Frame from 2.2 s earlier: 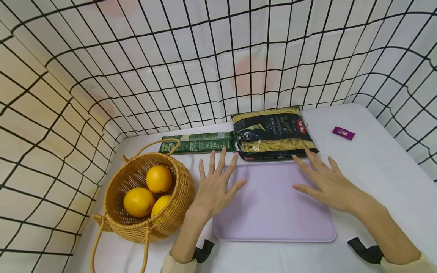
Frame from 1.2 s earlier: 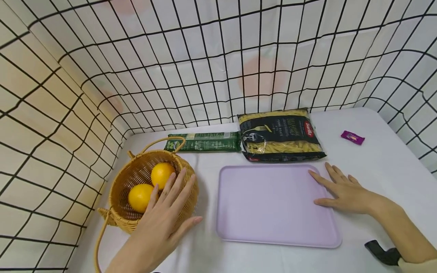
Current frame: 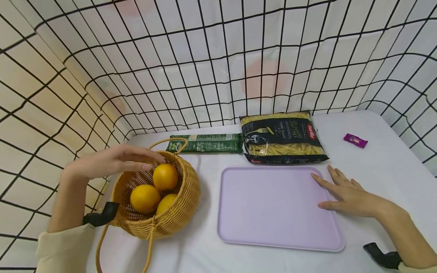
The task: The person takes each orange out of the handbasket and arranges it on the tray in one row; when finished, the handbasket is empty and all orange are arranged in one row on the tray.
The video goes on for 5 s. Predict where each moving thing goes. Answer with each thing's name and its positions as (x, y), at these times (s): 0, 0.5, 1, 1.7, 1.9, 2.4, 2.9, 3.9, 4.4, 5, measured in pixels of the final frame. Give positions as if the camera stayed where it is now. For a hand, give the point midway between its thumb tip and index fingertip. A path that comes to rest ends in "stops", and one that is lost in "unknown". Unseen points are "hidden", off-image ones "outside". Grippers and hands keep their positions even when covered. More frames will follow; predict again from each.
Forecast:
orange: (165, 177) (165, 177) (165, 180) (166, 183) (166, 183) (165, 181) (165, 181) (162, 178) (156, 169) (168, 163)
left hand: (161, 164) (171, 169) (170, 175) (176, 180) (175, 182) (174, 178) (174, 178) (173, 176) (166, 167) (176, 157)

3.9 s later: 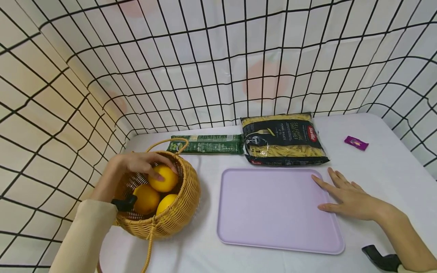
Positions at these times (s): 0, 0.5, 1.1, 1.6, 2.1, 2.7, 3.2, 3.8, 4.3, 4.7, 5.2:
orange: (163, 178) (157, 169) (169, 163) (215, 167) (229, 168) (232, 172) stops
left hand: (174, 176) (167, 167) (177, 157) (223, 163) (235, 163) (236, 167) stops

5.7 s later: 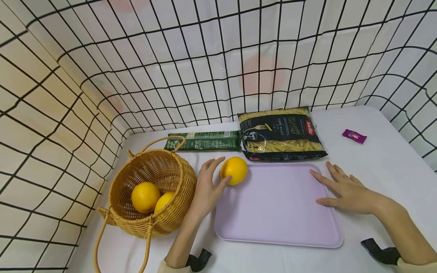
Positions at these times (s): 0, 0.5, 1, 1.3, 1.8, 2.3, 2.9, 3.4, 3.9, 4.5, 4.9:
left hand: (231, 168) (206, 186) (134, 173) (146, 164) (153, 167) (155, 174) (159, 179) (157, 182) (159, 188) (161, 190) (162, 186)

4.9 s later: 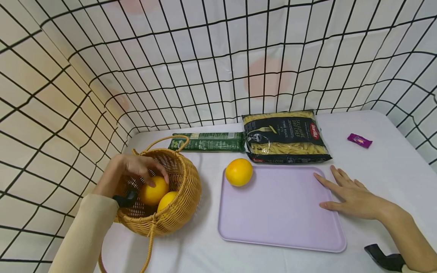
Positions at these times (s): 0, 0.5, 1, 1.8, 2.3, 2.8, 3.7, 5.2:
orange: (154, 191) (159, 184) (161, 184) (157, 169) (172, 162) (211, 170) (273, 178) (274, 177)
left hand: (166, 184) (170, 180) (172, 179) (168, 162) (182, 152) (221, 162) (284, 171) (280, 168)

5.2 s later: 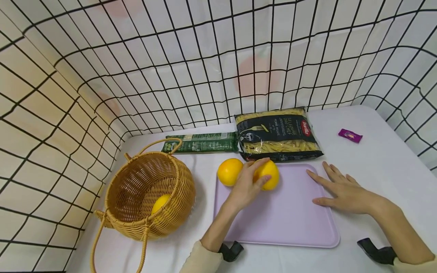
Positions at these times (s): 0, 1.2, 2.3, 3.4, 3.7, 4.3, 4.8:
left hand: (272, 167) (270, 166) (253, 177) (157, 173) (154, 177) (165, 180) (170, 186)

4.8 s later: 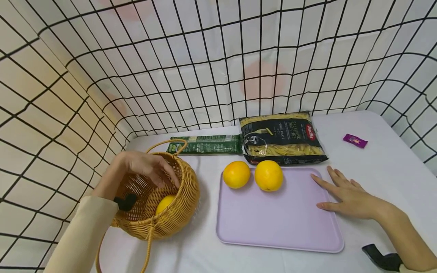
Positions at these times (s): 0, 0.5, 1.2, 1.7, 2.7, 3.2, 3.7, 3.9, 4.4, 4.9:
orange: (166, 205) (165, 206) (161, 206) (160, 208) (153, 207) (152, 207) (153, 202) (154, 201) (156, 200) (155, 197)
left hand: (175, 187) (176, 195) (167, 193) (170, 195) (163, 201) (163, 202) (164, 195) (165, 193) (169, 195) (168, 191)

